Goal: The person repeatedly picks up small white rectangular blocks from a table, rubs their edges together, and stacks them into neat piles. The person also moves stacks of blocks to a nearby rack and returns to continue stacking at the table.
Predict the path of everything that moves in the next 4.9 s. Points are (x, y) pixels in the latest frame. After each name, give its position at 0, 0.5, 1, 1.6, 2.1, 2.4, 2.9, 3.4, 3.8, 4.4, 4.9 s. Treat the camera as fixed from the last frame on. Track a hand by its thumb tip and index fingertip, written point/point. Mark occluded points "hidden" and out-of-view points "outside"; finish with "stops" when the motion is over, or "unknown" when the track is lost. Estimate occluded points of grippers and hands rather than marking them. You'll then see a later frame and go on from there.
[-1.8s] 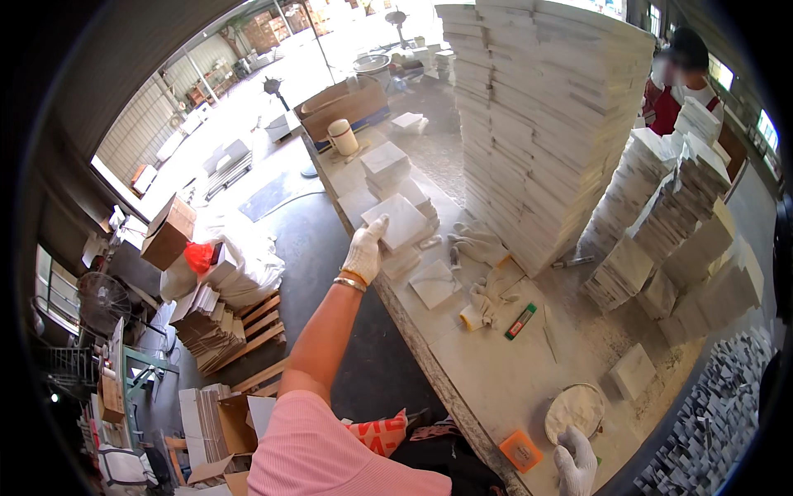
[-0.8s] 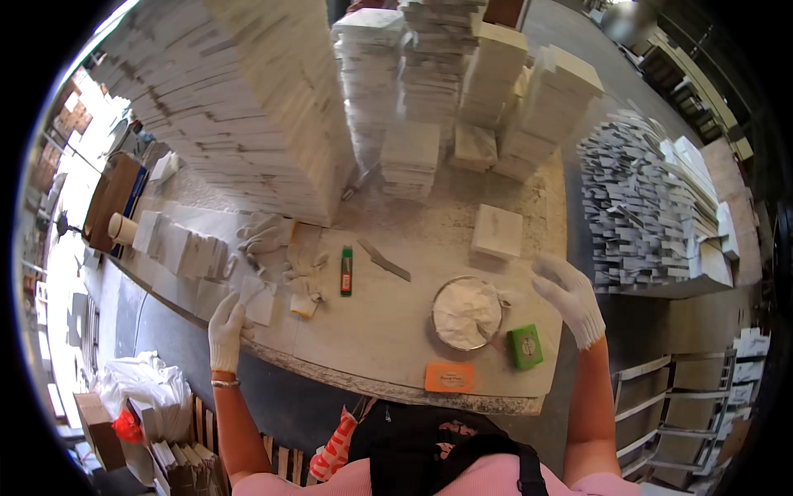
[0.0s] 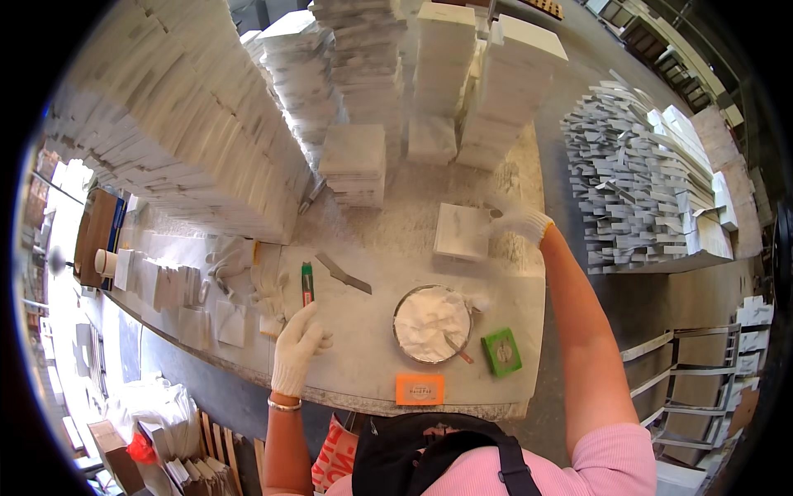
small stack of grey-veined marble tiles: (462, 233) (464, 232) (458, 234) (462, 217) (469, 231) (465, 232) (528, 276) (559, 382) (601, 406) (626, 336) (638, 247)
left hand: (318, 326)/(315, 308) (440, 230)/(430, 223) (450, 235)/(443, 221) (450, 243)/(438, 203) (459, 250)/(446, 209) (458, 253)/(444, 213) (522, 270)/(519, 250) (544, 366)/(543, 359) (581, 391)/(578, 388) (619, 326)/(610, 322) (627, 241)/(611, 236)
right hand: (483, 233)/(481, 194) (478, 221)/(479, 219) (477, 226)/(472, 221) (479, 242)/(483, 199) (457, 251)/(485, 205) (459, 257)/(471, 219) (547, 275)/(539, 251) (586, 374)/(561, 368) (625, 399)/(602, 392) (644, 341)/(625, 319) (646, 245)/(626, 236)

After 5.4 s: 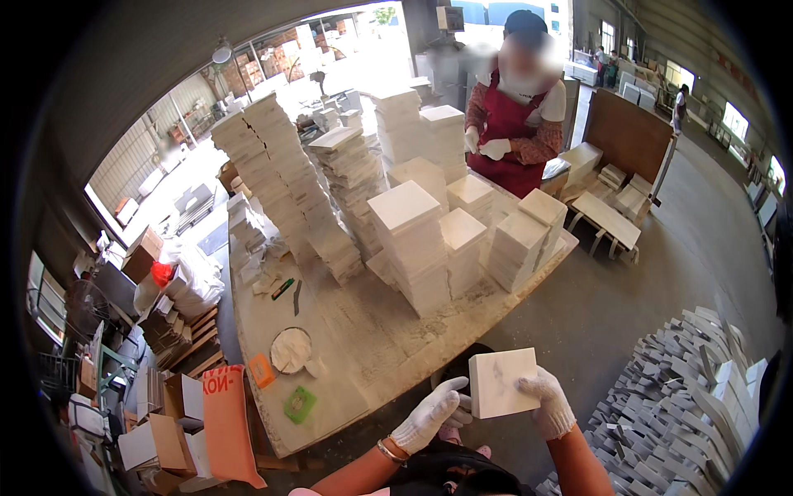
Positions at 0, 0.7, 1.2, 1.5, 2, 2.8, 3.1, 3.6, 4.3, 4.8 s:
small stack of grey-veined marble tiles: (503, 383) (452, 145) (408, 146) (406, 149) (404, 151) (405, 153) (405, 153) (405, 153) hidden hidden
left hand: (454, 394)/(466, 385) (403, 395)/(402, 394) (430, 400)/(418, 403) (428, 392)/(411, 395) (424, 394)/(407, 396) (419, 402)/(408, 397) (442, 392)/(428, 383) (469, 397)/(456, 381) (531, 445)/(537, 426) (554, 460)/(559, 445)
right hand: (525, 382)/(509, 370) (473, 132)/(467, 145) (413, 138)/(408, 148) (410, 141)/(406, 152) (408, 142)/(407, 157) (495, 168)/(493, 184) (542, 321)/(540, 329) (550, 394)/(549, 393) outside outside

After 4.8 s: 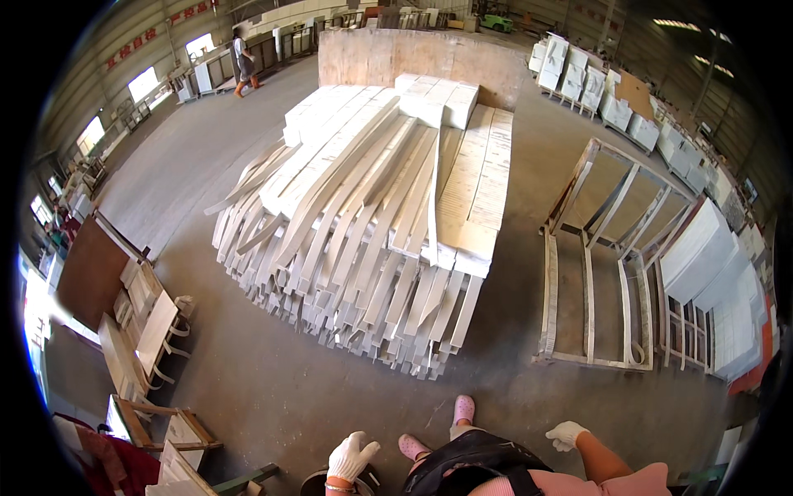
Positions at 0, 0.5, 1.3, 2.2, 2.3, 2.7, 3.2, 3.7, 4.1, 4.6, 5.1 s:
thick stack of white square tiles: (430, 109) (430, 109) (430, 109) (430, 109) (430, 109) (430, 109) (445, 119) (445, 121) (454, 124) (483, 123) (482, 127)
left hand: (378, 445)/(361, 436) (454, 371)/(432, 359) (486, 234)/(465, 219) (479, 232)/(456, 225) (480, 233)/(457, 226) (481, 228)/(460, 218) (484, 226)/(462, 219) (482, 233)/(463, 222) (479, 235)/(458, 223) (479, 243)/(460, 226) (469, 249)/(449, 235)
right hand: (547, 434)/(552, 443) (556, 406)/(554, 411) (569, 293)/(566, 293) (462, 124)/(462, 108) (452, 125)/(454, 108) (446, 129)/(449, 110) (448, 133)/(447, 111) (444, 131)/(445, 113) (453, 132)/(449, 116) (481, 134)/(474, 120) (480, 141)/(473, 125)

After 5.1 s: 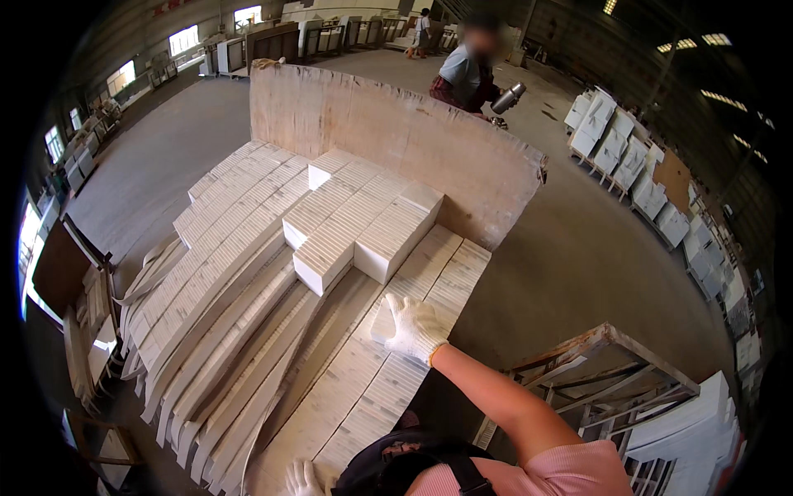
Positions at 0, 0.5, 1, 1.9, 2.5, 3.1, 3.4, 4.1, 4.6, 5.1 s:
left hand: (323, 477)/(299, 460) (318, 480)/(295, 462) (315, 479)/(293, 460) (315, 469)/(293, 450) (298, 382)/(268, 348) (322, 285)/(336, 246) (322, 282)/(335, 248) (326, 265)/(333, 247) (323, 267)/(333, 253) (320, 270)/(335, 255)

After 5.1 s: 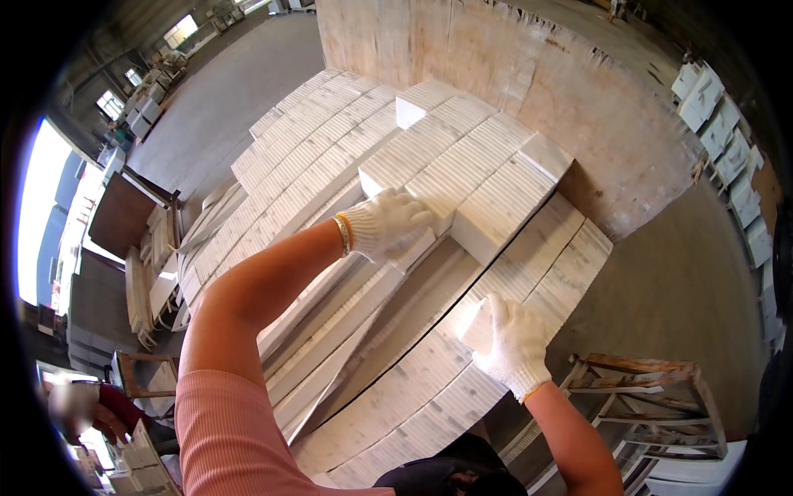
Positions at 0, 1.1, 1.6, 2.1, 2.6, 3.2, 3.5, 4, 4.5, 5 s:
thick stack of white square tiles: (488, 327) (492, 328) (383, 495) outside outside outside outside outside outside hidden
thick stack of white square tiles: (406, 237) outside outside outside outside outside outside hidden outside outside
left hand: (403, 238)/(424, 221) outside outside outside outside outside outside outside outside outside
right hand: (479, 346)/(494, 309) (482, 319)/(491, 268) (443, 411)/(420, 368) outside outside outside outside outside outside outside

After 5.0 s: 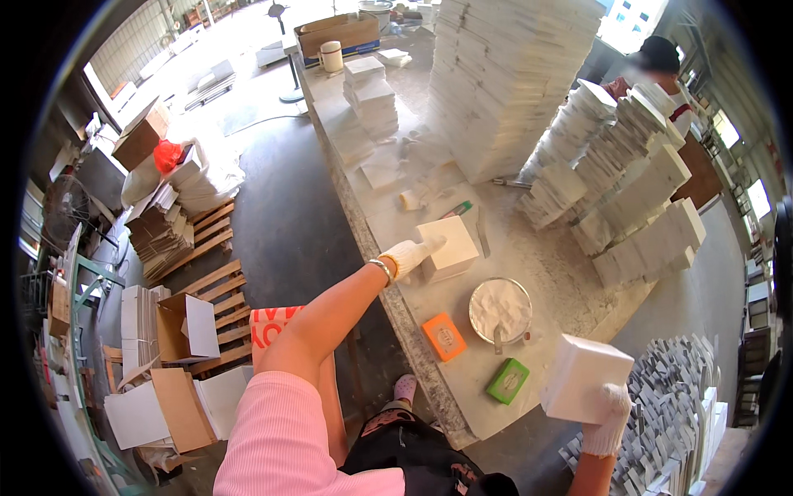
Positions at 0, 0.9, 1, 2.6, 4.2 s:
thick stack of white square tiles: (586, 379) (408, 222) (410, 222) (591, 443) hidden
thick stack of white square tiles: (449, 247) (430, 252) (430, 252) (430, 252) hidden
left hand: (444, 238)/(430, 261) (354, 348)/(367, 354) (360, 349)/(372, 354) outside (689, 487)/(681, 485)
right hand: (604, 385)/(606, 365) (460, 218)/(450, 221) (461, 219)/(451, 222) outside outside

